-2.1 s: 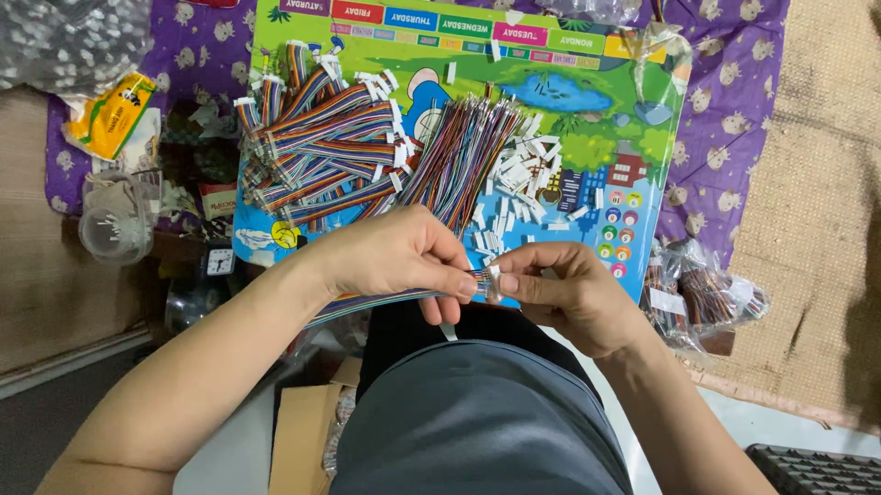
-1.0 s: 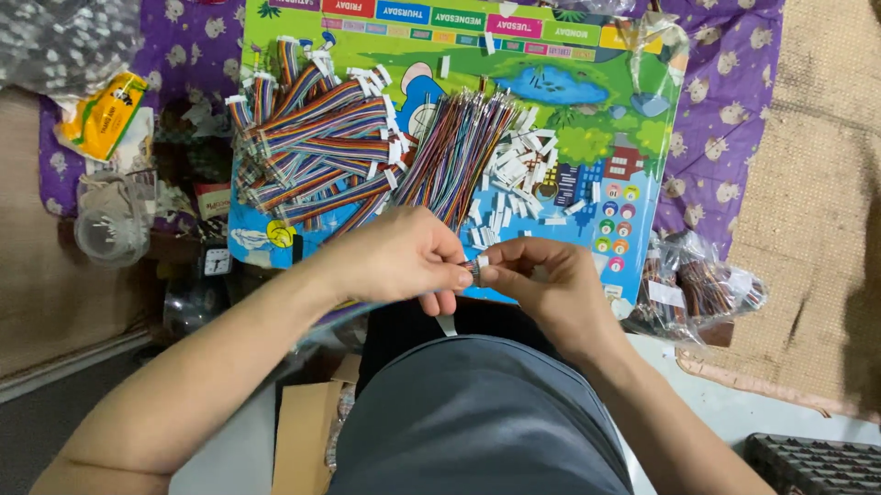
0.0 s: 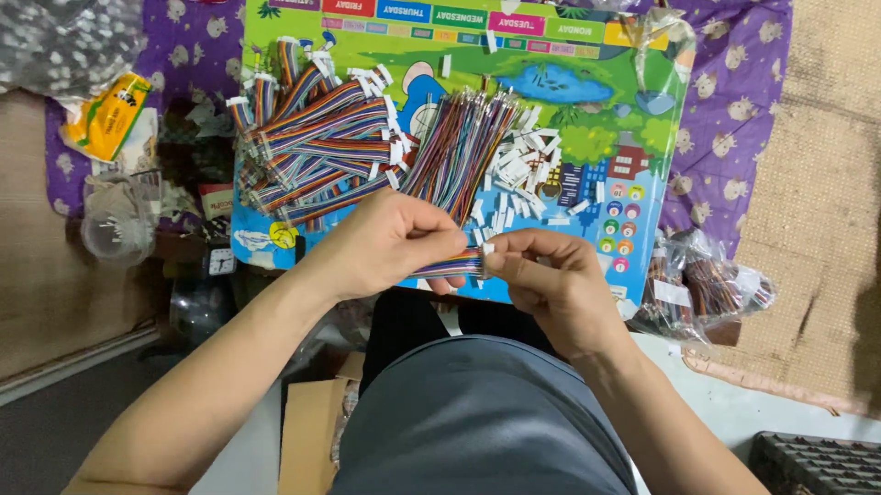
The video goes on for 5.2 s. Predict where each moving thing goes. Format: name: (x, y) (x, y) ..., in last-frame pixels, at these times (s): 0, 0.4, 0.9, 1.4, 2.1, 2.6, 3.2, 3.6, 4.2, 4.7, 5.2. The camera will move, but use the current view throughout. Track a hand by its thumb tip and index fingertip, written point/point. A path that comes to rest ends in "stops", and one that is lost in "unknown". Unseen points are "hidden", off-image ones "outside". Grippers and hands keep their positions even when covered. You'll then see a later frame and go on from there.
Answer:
rainbow ribbon cable: (413, 272) (404, 276) (397, 281) (403, 263) (377, 220) (313, 135) stops
rainbow ribbon cable: hidden hidden hidden hidden hidden hidden (454, 169) (434, 221) (461, 281) (418, 270) (426, 290)
small white connector housing: (487, 256) (490, 261) (480, 263) (484, 251) (450, 214) hidden hidden hidden hidden hidden hidden
left hand: (465, 247)/(464, 272) (464, 261)/(472, 278) (461, 261)/(457, 285) (466, 256)/(454, 267) (429, 219)/(431, 235) (399, 215)/(385, 227) (483, 238)/(482, 266) (420, 134)/(445, 138) (510, 258)/(508, 273) (466, 228)/(469, 254) (493, 280)/(488, 303)
right hand: (490, 263)/(491, 254) (487, 265)/(489, 258) (473, 266)/(476, 264) (485, 254)/(486, 251) (474, 237)/(474, 235) (488, 239)/(476, 242) (466, 260)/(468, 278) (472, 311)/(465, 323) (473, 230)/(475, 237) (506, 255)/(497, 202) (493, 261)/(487, 245)

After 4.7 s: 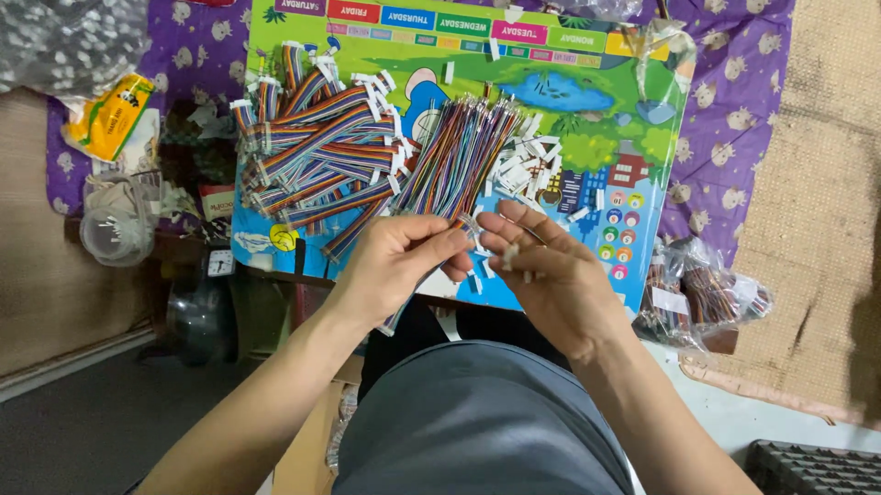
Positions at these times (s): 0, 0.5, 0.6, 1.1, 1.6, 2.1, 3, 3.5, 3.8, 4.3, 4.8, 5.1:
rainbow ribbon cable: (420, 275) (428, 295) (426, 294) (423, 298) (410, 302) (411, 303) (408, 294) (408, 288) (412, 280) (418, 271) (412, 277) (415, 278)
small white connector housing: (509, 256) (499, 268) (500, 267) (491, 271) (503, 274) (503, 279) (499, 277) (496, 274) (496, 258) (495, 251) (492, 265) (492, 265)
left hand: (468, 234)/(471, 259) (494, 286)/(490, 309) (496, 287)/(490, 306) (493, 297)/(491, 316) (480, 293)/(481, 308) (479, 298)/(478, 313) (477, 293)/(476, 306) (478, 285)/(477, 297) (483, 271)/(483, 288) (483, 268)/(481, 285) (474, 273)/(475, 300) (471, 274)/(471, 297)
right hand: (508, 261)/(499, 208) (495, 266)/(489, 250) (495, 265)/(489, 255) (500, 290)/(493, 272) (512, 290)/(501, 276) (512, 284)/(495, 269) (506, 288)/(501, 273) (500, 284)/(496, 273) (492, 265)/(491, 253) (496, 257)/(494, 247) (488, 273)/(491, 263) (491, 276)/(494, 268)

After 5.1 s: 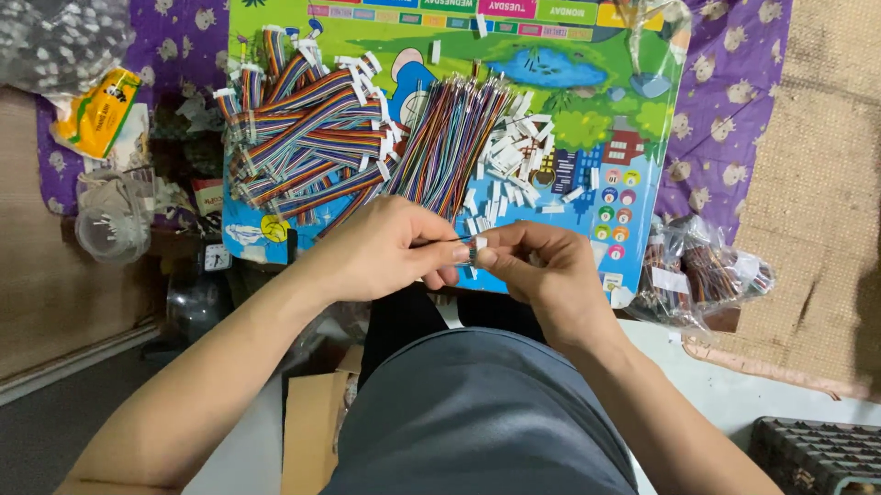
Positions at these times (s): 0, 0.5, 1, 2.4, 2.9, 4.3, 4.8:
rainbow ribbon cable: (399, 261) (410, 248) (398, 254) (419, 263) (418, 269) (300, 103) (300, 103)
small white connector housing: (479, 246) (486, 240) (478, 238) (496, 242) (494, 247) (370, 96) (370, 96)
left hand: (455, 255)/(457, 279) (456, 252)/(461, 263) (455, 243)/(463, 254) (463, 235)/(474, 228) (467, 230)/(457, 249) (416, 204)/(398, 201) (444, 195)/(446, 189)
right hand: (478, 257)/(481, 249) (482, 246)/(484, 235) (480, 248)/(478, 239) (500, 253)/(493, 241) (499, 256)/(493, 245) (509, 212)/(498, 215) (466, 205)/(460, 226)

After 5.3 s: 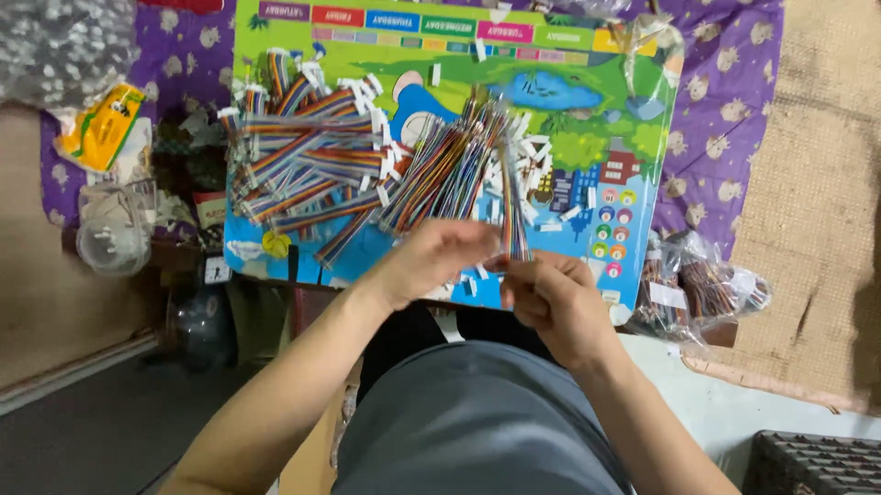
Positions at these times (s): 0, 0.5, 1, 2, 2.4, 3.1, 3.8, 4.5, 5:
rainbow ribbon cable: (512, 193) (484, 183) (475, 283) (468, 304) (457, 286) (443, 305) (433, 305) (427, 298) (426, 294)
small white connector housing: hidden hidden hidden hidden hidden (511, 265) (519, 277) stops
left hand: (503, 242)/(513, 236) (519, 237)/(522, 253) (523, 229)/(526, 248) (527, 260)/(526, 281) (518, 243)/(520, 264) (502, 285)/(504, 298) (502, 301)/(503, 311) (493, 297)/(495, 310) (490, 293)/(489, 307)
right hand: (513, 264)/(515, 285) (489, 282)/(505, 320) (549, 240)/(548, 296) (521, 218)/(508, 239) (538, 215)/(511, 216) (521, 262)/(517, 243) (533, 284)/(519, 269) (531, 286)/(516, 265) (526, 286)/(512, 268)

